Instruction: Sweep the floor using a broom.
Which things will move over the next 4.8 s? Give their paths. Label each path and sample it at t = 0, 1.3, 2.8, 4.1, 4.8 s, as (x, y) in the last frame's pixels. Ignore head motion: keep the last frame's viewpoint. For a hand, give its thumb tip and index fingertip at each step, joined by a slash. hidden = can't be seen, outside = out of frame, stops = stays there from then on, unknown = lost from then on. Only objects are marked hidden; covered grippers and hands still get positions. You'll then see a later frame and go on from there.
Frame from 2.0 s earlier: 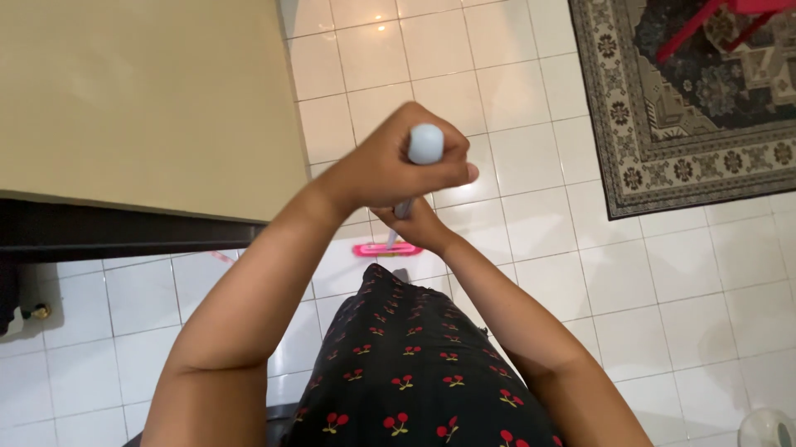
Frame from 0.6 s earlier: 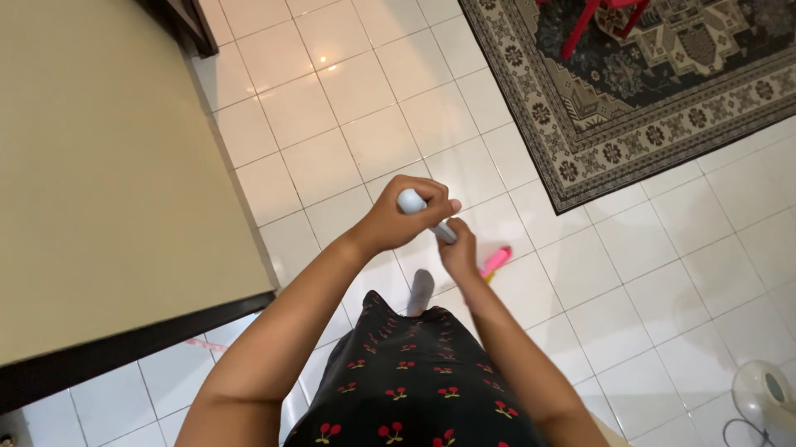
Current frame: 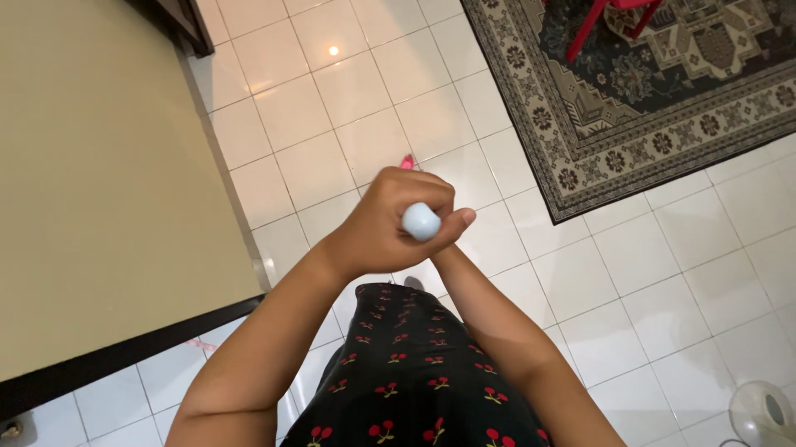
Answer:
pink broom with pale blue handle: (415, 211) (384, 165) (220, 111) (194, 44) outside
left hand: (471, 213)/(424, 231) (378, 159)/(346, 175) (209, 95)/(170, 99) outside outside
right hand: (398, 198)/(388, 201) (378, 179)/(382, 170) (224, 119)/(223, 130) (226, 87)/(226, 80) (168, 73)/(157, 69)

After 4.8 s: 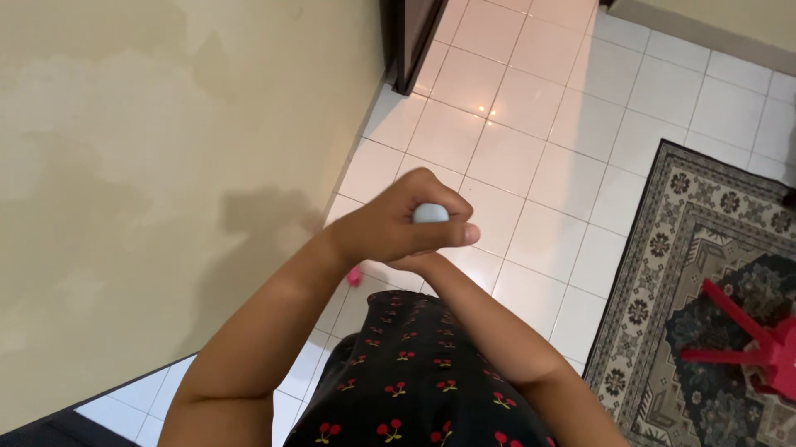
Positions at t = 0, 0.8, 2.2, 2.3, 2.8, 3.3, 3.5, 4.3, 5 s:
pink broom with pale blue handle: (408, 238) (400, 145) (359, 75) (368, 83) (394, 55) (439, 116) (458, 120) (534, 2) (558, 70)
left hand: (471, 237)/(431, 242) (406, 105)/(386, 125) (378, 43)/(368, 60) (379, 46)/(368, 63) outside outside/(457, 20) (512, 60)/(486, 75) outside (638, 1)/(602, 15)
right hand: (366, 236)/(360, 211) (392, 157)/(391, 142) (374, 88)/(374, 83) (374, 98)/(373, 92) (396, 95)/(403, 80) (428, 140)/(432, 154) (446, 139)/(446, 136) (496, 46)/(506, 43) (523, 88)/(530, 86)

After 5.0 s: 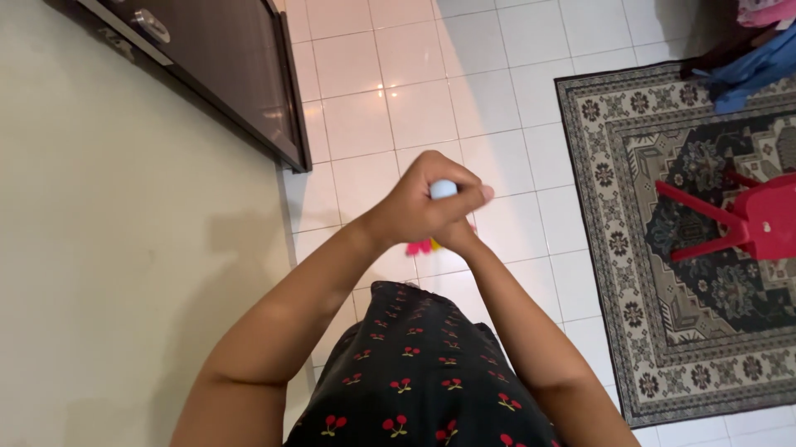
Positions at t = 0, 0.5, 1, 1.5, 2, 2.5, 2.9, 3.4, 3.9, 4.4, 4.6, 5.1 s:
pink broom with pale blue handle: (443, 211) (427, 180) (403, 168) (357, 84) (320, 73) (356, 56) (419, 85) (495, 191) (522, 156) (568, 218) (579, 262) (593, 206)
left hand: (485, 191)/(458, 213) (473, 179)/(428, 192) (432, 69)/(408, 99) (395, 83)/(365, 86) outside (380, 19)/(345, 29) outside (519, 130)/(498, 140) (591, 226)/(555, 207) (656, 174)/(610, 163) (618, 226)/(589, 211) (624, 192)/(601, 171)
right hand: (418, 202)/(422, 191) (407, 163)/(404, 166) (386, 177)/(407, 196) (353, 83)/(359, 101) (328, 101)/(342, 124) (379, 52)/(357, 54) (402, 117)/(405, 109) (479, 206)/(482, 209) (486, 142)/(493, 162) (527, 220)/(527, 215) (551, 261)/(551, 266) (564, 211)/(570, 220)

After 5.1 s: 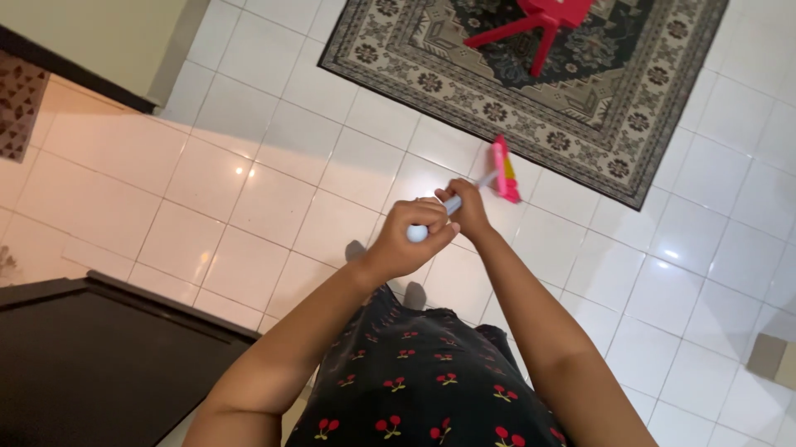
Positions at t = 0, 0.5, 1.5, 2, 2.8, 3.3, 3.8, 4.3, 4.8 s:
pink broom with pale blue handle: (453, 205) (263, 163) (251, 33) outside (94, 74) (39, 50) outside outside outside
left hand: (457, 228)/(425, 234) (308, 152)/(265, 180) outside outside outside/(43, 24) outside outside outside outside
right hand: (441, 197)/(452, 200) (273, 171)/(259, 161) (263, 73)/(254, 68) (219, 26)/(227, 37) (117, 120)/(134, 120) (105, 105)/(103, 110) (92, 47)/(76, 47) outside outside

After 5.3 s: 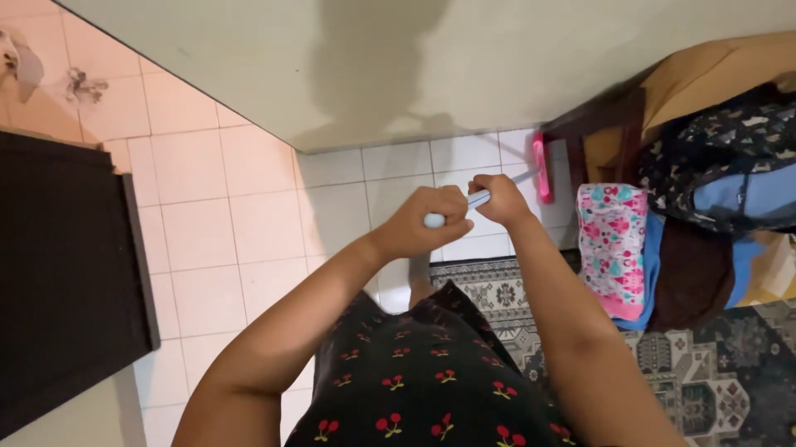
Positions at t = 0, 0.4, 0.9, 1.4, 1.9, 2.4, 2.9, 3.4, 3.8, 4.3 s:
pink broom with pale blue handle: (476, 199) (456, 184) (324, 221) (192, 275) (120, 323) (61, 323) outside outside (108, 350) outside
left hand: (468, 225)/(440, 226) (460, 206)/(428, 221) (318, 245)/(276, 290) (183, 323)/(156, 368) outside outside outside outside outside outside
right hand: (470, 195)/(472, 193) (448, 189)/(451, 187) (321, 224)/(338, 219) (212, 261)/(232, 252) (171, 311)/(165, 301) (150, 298)/(145, 278) (95, 430)/(120, 426) (13, 400)/(68, 409) (153, 320)/(164, 318) (179, 431)/(175, 424)

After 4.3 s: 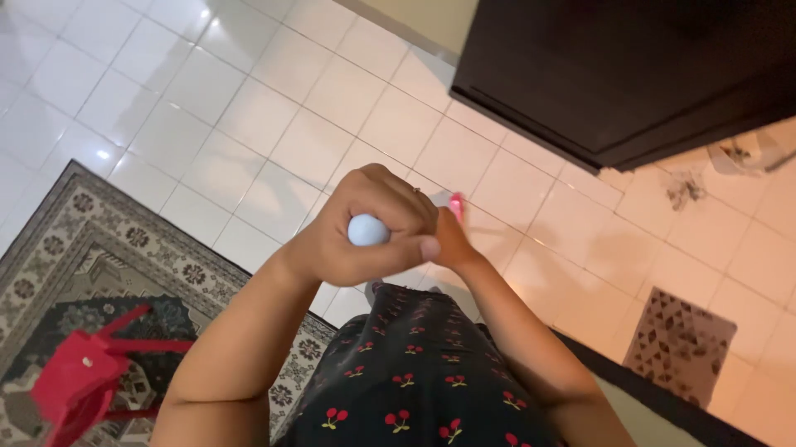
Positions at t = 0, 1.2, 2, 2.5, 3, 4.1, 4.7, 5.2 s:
pink broom with pale blue handle: (410, 223) (440, 171) (464, 130) (286, 122) (189, 141) (557, 154) (596, 50) (563, 15)
left hand: (431, 240)/(365, 244) (493, 197)/(458, 199) (524, 85)/(473, 102) (291, 68)/(240, 100) (246, 137)/(234, 151) (575, 142)/(546, 136) (704, 57)/(637, 36) (635, 6)/outside
right hand: (400, 229)/(406, 220) (428, 206)/(424, 176) (441, 157)/(434, 146) (290, 128)/(285, 121) (210, 163)/(208, 163) (519, 177)/(525, 165) (578, 66)/(550, 66) (546, 40)/(528, 40)

